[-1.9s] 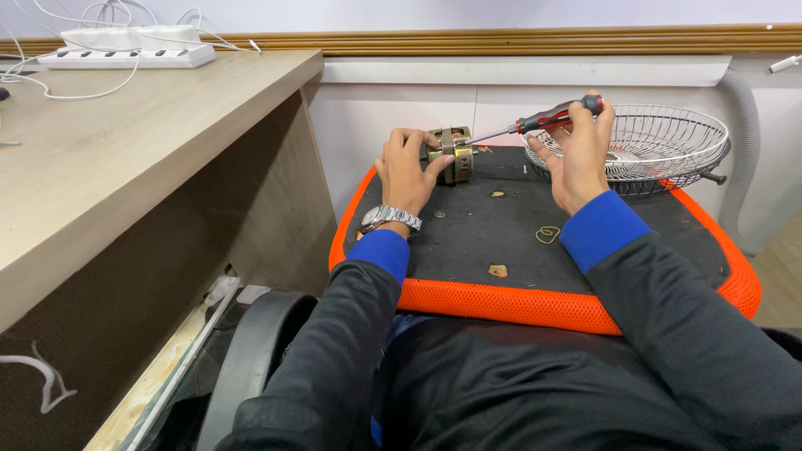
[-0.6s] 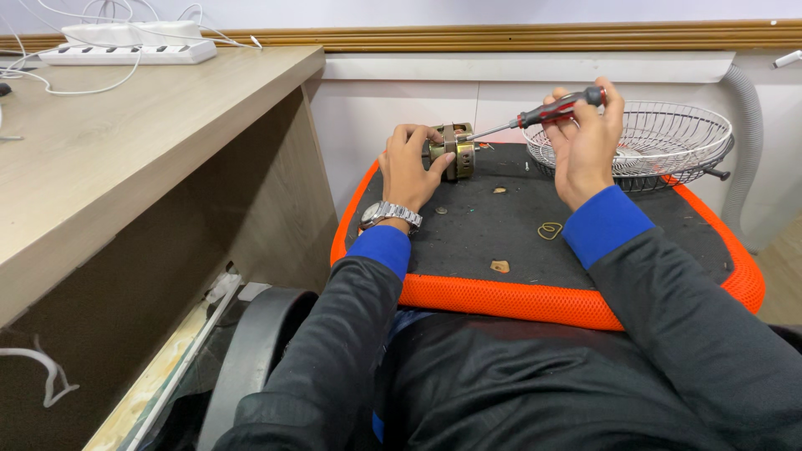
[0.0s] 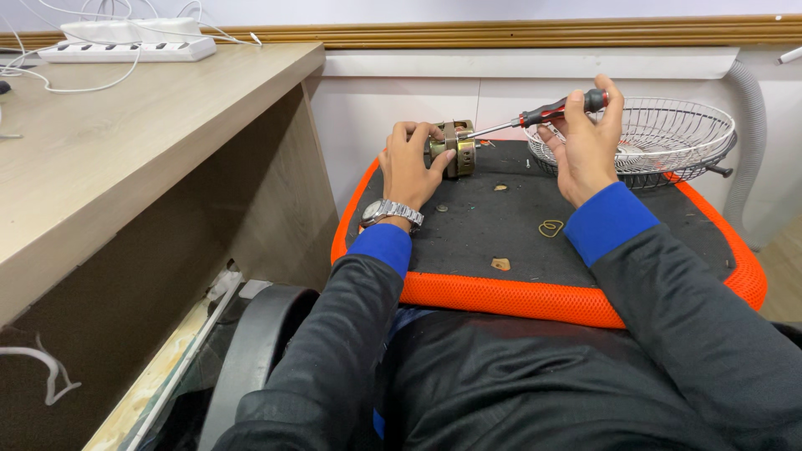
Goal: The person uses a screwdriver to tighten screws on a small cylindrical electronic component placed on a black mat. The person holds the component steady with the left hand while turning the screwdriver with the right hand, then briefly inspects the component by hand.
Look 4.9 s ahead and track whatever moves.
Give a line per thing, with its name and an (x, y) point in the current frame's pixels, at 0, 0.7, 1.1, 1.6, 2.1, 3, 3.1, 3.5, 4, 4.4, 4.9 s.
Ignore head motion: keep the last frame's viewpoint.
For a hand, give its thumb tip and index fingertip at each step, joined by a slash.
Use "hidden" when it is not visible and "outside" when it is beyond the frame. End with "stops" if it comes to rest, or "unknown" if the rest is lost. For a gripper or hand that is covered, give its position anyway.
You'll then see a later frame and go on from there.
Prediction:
left hand: (449, 155)/(437, 137) (450, 154)/(437, 140) (449, 155)/(437, 140) (449, 154)/(434, 142) (448, 152)/(432, 141) (447, 151)/(430, 142) (448, 151)/(431, 141) (446, 148)/(429, 143) (456, 164)/(428, 137) (452, 164)/(431, 136) (454, 173)/(424, 121)
right hand: (575, 100)/(595, 82) (583, 99)/(583, 96) (580, 98)/(582, 101) (575, 94)/(580, 87) (575, 90)/(584, 77) (578, 103)/(579, 93) (576, 99)/(581, 92) (575, 98)/(582, 86) (571, 97)/(587, 80) (578, 96)/(584, 89) (563, 91)/(587, 65)

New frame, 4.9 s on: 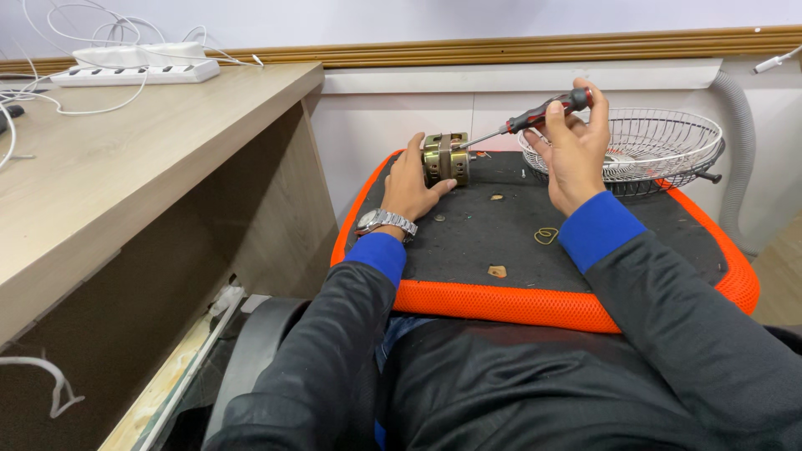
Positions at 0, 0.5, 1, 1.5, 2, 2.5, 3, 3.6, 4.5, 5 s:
left hand: (451, 184)/(421, 135) (457, 187)/(424, 139) (468, 191)/(428, 147) (465, 195)/(425, 135) (467, 182)/(429, 143) (466, 182)/(428, 144) (467, 186)/(429, 144) (465, 169)/(430, 144) (438, 150)/(428, 153) (438, 151)/(427, 151)
right hand: (553, 104)/(576, 78) (562, 110)/(582, 90) (581, 110)/(588, 99) (579, 106)/(584, 100) (570, 101)/(578, 90) (573, 102)/(582, 87) (572, 112)/(582, 102) (569, 109)/(585, 95) (575, 106)/(582, 92) (571, 110)/(579, 101)

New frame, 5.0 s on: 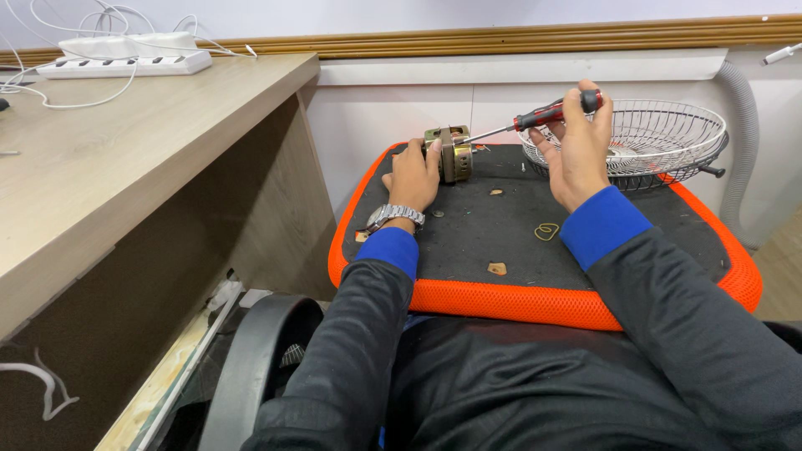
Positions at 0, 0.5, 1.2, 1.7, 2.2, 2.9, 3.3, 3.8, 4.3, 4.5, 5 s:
left hand: (436, 145)/(425, 144) (437, 145)/(424, 145) (436, 146)/(425, 143) (436, 146)/(425, 143) (437, 146)/(425, 143) (437, 146)/(425, 143) (438, 153)/(425, 146) (462, 174)/(426, 141) stops

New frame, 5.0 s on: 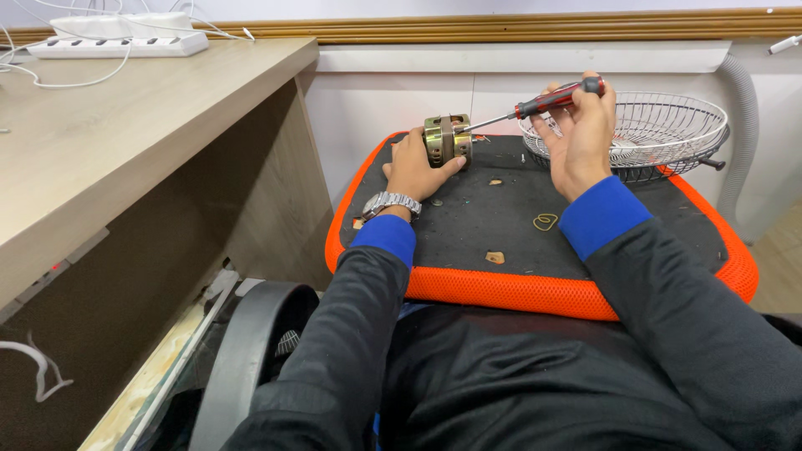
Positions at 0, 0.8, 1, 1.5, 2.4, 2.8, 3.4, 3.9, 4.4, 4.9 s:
right hand: (578, 95)/(585, 78) (585, 90)/(580, 84) (581, 83)/(582, 75) (577, 78)/(590, 64) (579, 100)/(583, 83) (579, 95)/(586, 81) (573, 85)/(592, 65) (573, 93)/(585, 74) (564, 93)/(588, 78) (562, 85)/(594, 62)

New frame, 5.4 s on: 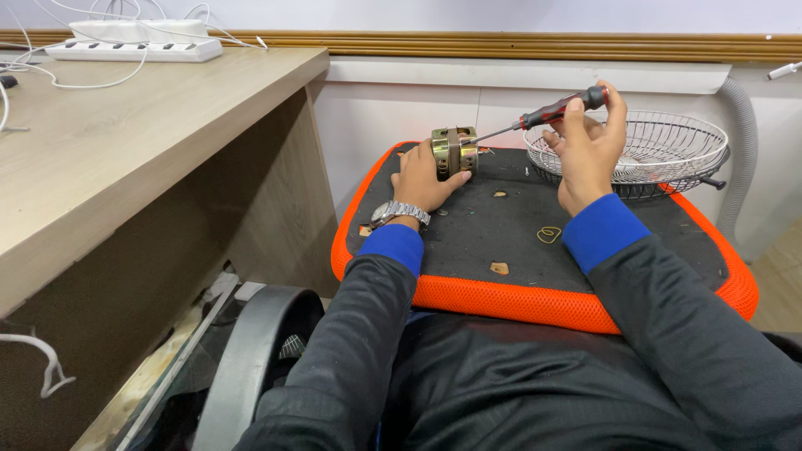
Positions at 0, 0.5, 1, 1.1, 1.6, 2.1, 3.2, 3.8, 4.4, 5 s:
right hand: (575, 102)/(598, 81) (587, 109)/(597, 89) (581, 111)/(592, 94) (576, 107)/(589, 98) (575, 105)/(591, 91) (584, 109)/(592, 90) (581, 101)/(594, 86) (581, 111)/(593, 99) (580, 103)/(605, 79) (582, 104)/(591, 91)

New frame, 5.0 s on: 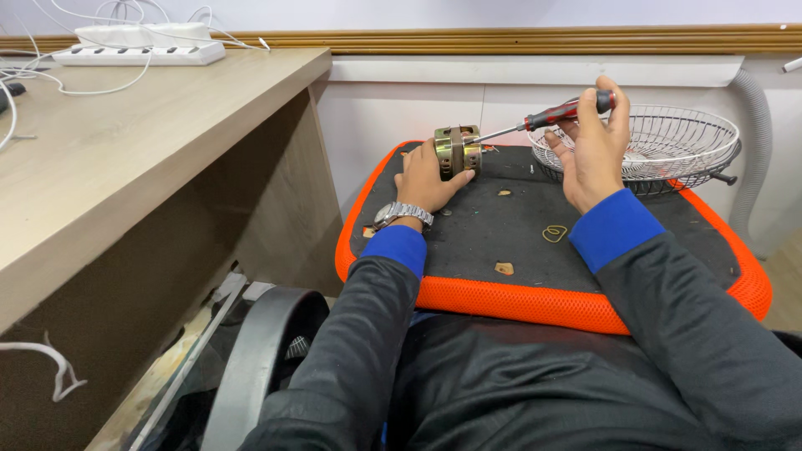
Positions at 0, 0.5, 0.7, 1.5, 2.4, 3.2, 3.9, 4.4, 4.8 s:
left hand: (471, 178)/(438, 140) (468, 156)/(434, 129) (445, 141)/(438, 134) (446, 144)/(441, 144) (446, 145)/(441, 142) (468, 178)/(437, 136) stops
right hand: (588, 99)/(596, 86) (587, 101)/(604, 84) (593, 107)/(597, 88) (589, 109)/(602, 84) (581, 102)/(588, 95) (586, 103)/(597, 92) (588, 92)/(591, 82) (589, 103)/(599, 89) (588, 110)/(592, 102)

